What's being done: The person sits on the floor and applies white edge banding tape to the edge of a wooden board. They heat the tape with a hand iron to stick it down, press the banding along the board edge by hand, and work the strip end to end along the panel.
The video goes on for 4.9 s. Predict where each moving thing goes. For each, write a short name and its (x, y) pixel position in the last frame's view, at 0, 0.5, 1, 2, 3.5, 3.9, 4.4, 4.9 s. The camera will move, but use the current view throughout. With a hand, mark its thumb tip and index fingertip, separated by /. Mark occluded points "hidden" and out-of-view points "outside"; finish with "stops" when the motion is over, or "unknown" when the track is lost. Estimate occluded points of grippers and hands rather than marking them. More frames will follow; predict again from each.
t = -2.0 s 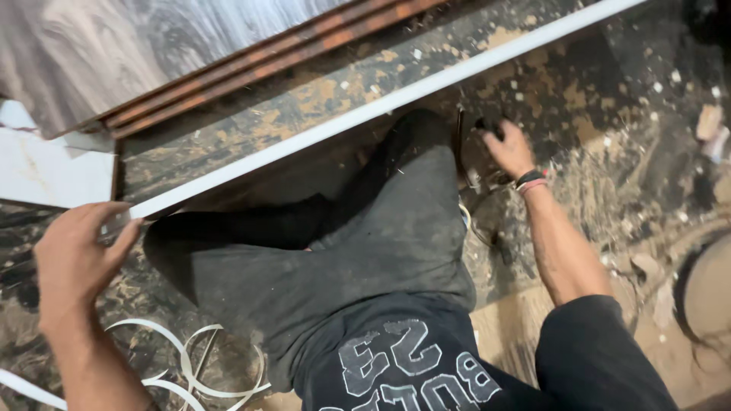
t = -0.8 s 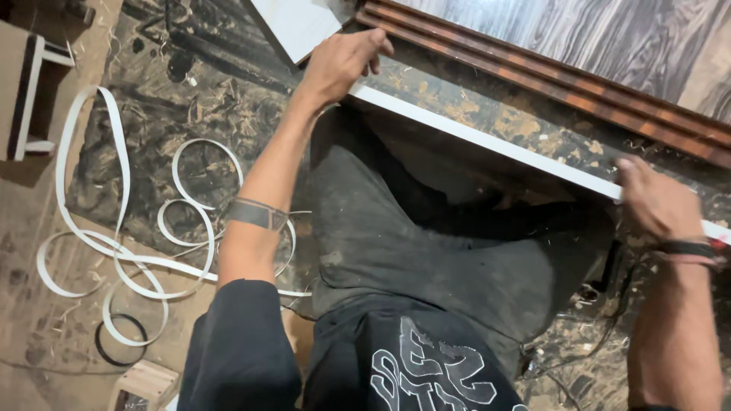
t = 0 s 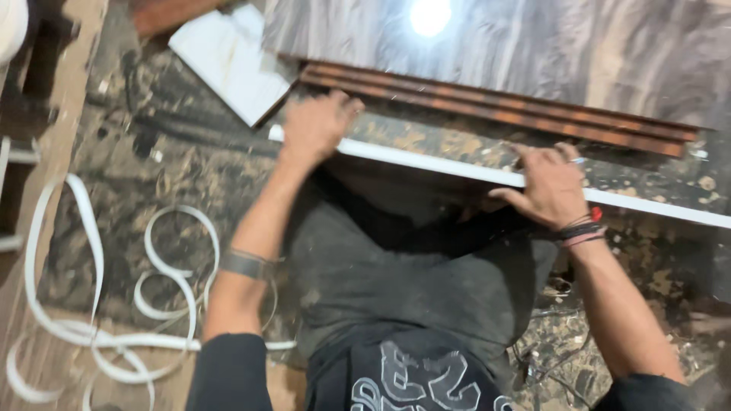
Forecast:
wood-grain board with white banded edge: (503, 180) (501, 181) (479, 180) (502, 185) (533, 194) (546, 196) (509, 191) (481, 178)
left hand: (364, 107)/(343, 104) (401, 150)/(394, 120) (320, 111)/(321, 96) (493, 153)/(484, 117) (323, 160)/(314, 116) (323, 113)/(321, 103) (580, 178)/(569, 138) (344, 108)/(336, 108)
right hand: (482, 191)/(500, 141) (520, 179)/(515, 162) (354, 137)/(358, 129) (596, 140)/(576, 166) (340, 142)/(353, 114) (571, 164)/(575, 175) (597, 169)/(595, 178) (555, 164)/(542, 163)

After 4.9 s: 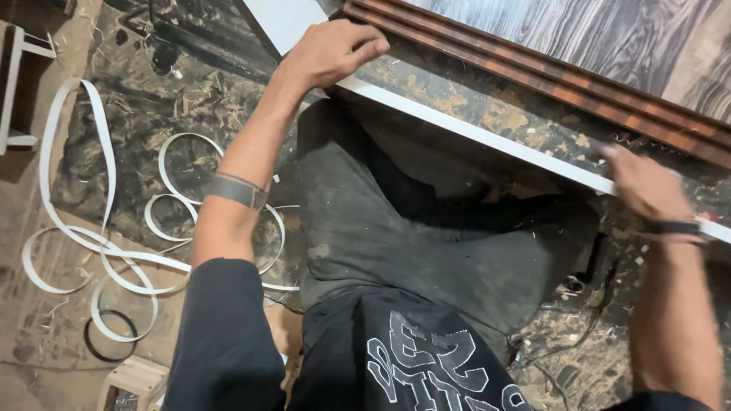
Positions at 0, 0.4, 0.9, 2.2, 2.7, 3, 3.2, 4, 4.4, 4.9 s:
wood-grain board with white banded edge: (520, 154) (563, 174) (577, 186) (695, 217) (672, 221) (647, 211) (646, 210) (666, 189) (664, 189) (709, 179)
left hand: (386, 47)/(376, 47) (366, 33)/(368, 30) (518, 128)/(530, 75) (586, 174)/(609, 102) (469, 121)/(473, 114) (448, 170)/(446, 163) (447, 178)/(441, 170) stops
right hand: (605, 153)/(588, 149) (404, 81)/(417, 79) (653, 166)/(641, 178) (645, 166)/(634, 172) (599, 159)/(612, 160) (570, 145)/(581, 149) (507, 170)/(516, 174) (457, 160)/(464, 156) (442, 132)/(452, 105) (468, 116)/(502, 92)

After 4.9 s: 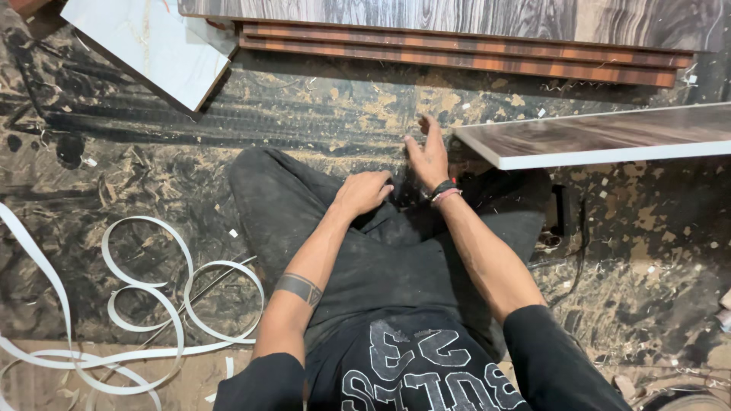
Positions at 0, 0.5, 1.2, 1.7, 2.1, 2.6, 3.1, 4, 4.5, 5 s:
grey wood-grain board with raw edge: (468, 17) outside (442, 16) (455, 27) (437, 65) (411, 168) (436, 144) (478, 148) (481, 168) (485, 155)
left hand: (401, 183)/(394, 177) (395, 178)/(391, 172) (396, 180)/(392, 174) (389, 196)/(390, 188) (379, 157)/(382, 117) (364, 168)/(364, 162) (374, 150)/(371, 127) (270, 123)/(254, 101) (48, 103)/(72, 97) (215, 107)/(194, 89)
right hand: (396, 122)/(421, 87) (403, 63)/outside (414, 113)/(412, 51) (458, 55)/(450, 16) (456, 115)/(442, 74) (459, 175)/(447, 162) (499, 154)/(510, 138) (557, 155)/(576, 128) outside (704, 134)/(709, 126)

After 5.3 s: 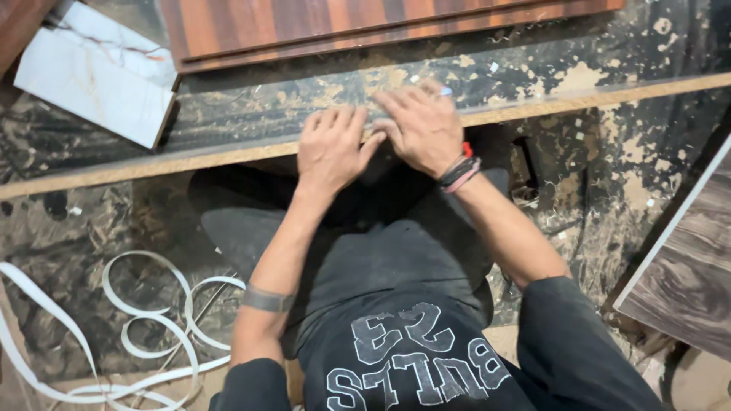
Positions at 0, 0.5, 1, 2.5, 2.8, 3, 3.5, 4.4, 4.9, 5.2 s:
grey wood-grain board with raw edge: (377, 132) (346, 137) (419, 102) (326, 118) (321, 133) (298, 137) (361, 123) (331, 131) (245, 149) (240, 151)
left hand: (374, 136)/(355, 109) (330, 145)/(321, 127) (332, 126)/(308, 116) (238, 148)/(206, 141) (166, 170)/(139, 151) (317, 150)/(303, 127) (338, 134)/(326, 122) (337, 142)/(326, 121) (299, 150)/(276, 132) (304, 151)/(282, 131)
right hand: (388, 117)/(391, 90) (386, 141)/(393, 126) (521, 94)/(537, 77) (471, 111)/(475, 90) (424, 127)/(444, 110) (365, 133)/(374, 121) (433, 111)/(433, 109) (437, 122)/(442, 102) (454, 128)/(467, 100) (472, 126)/(479, 102)

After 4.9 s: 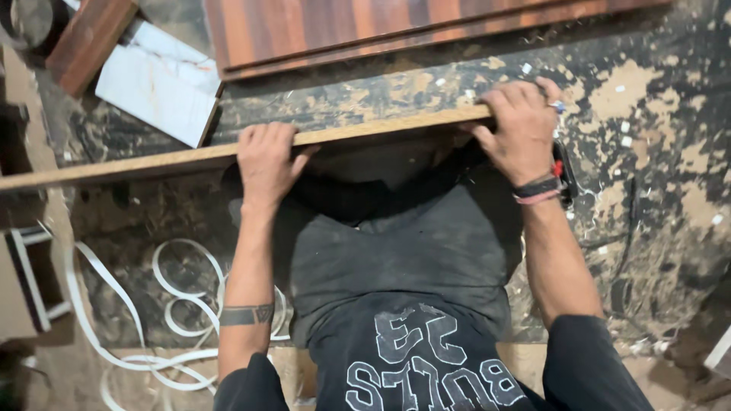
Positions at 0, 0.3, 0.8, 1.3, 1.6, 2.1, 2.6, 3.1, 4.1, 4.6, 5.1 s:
grey wood-grain board with raw edge: (263, 148) (261, 151) (261, 150) (263, 149) (313, 134) (336, 120) (329, 121) (318, 133) (301, 153) (316, 136) (337, 160)
long white edge banding strip: (160, 337) (160, 337) (160, 337) (160, 337) (160, 337) (160, 337) (162, 358) (148, 341) (259, 195) (260, 209) (381, 169)
left hand: (315, 150)/(294, 133) (320, 152)/(299, 132) (309, 152)/(288, 135) (306, 155)/(286, 127) (321, 142)/(311, 120) (270, 263)/(267, 243) (216, 245)/(209, 241) (186, 214)/(180, 208) (359, 142)/(358, 123) (338, 133)/(345, 113) (310, 157)/(316, 138)
right hand: (471, 129)/(484, 101) (492, 128)/(498, 102) (479, 125)/(488, 108) (384, 141)/(396, 126) (435, 125)/(441, 114) (445, 122)/(450, 108) (444, 124)/(449, 108) (419, 132)/(429, 114) (537, 126)/(541, 100) (568, 86)/(559, 85) (641, 129)/(638, 122)

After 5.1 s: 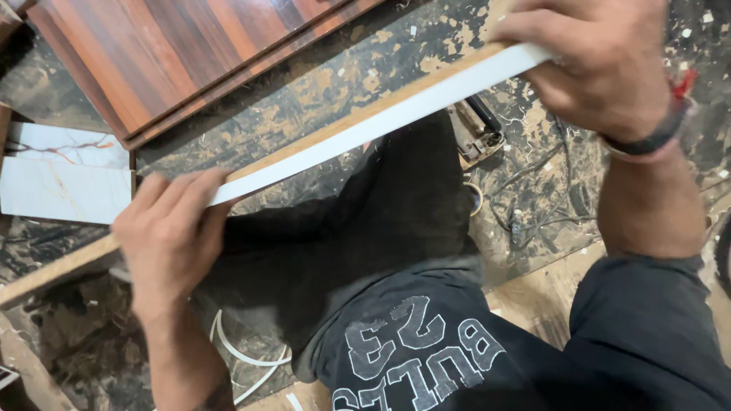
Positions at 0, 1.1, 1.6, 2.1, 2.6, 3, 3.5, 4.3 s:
grey wood-grain board with raw edge: (246, 183) (330, 159) (336, 137) (339, 126) (349, 109) (350, 104) (361, 104) (362, 121)
long white edge banding strip: (274, 174) (502, 89) (690, 51) (518, 55) outside outside (605, 149) (587, 173)
left hand: (227, 190)/(221, 170) (528, 73)/(531, 19) (597, 49)/(627, 6) (573, 26)/outside (508, 5)/outside (595, 6)/outside (602, 32)/(613, 14) (559, 48)/(578, 34)
right hand: (514, 37)/(508, 31) (553, 61)/(519, 47) (500, 76)/(483, 57) (509, 82)/(495, 63) (507, 78)/(494, 63) (511, 71)/(496, 61) (496, 82)/(488, 68) (494, 88)/(483, 70)

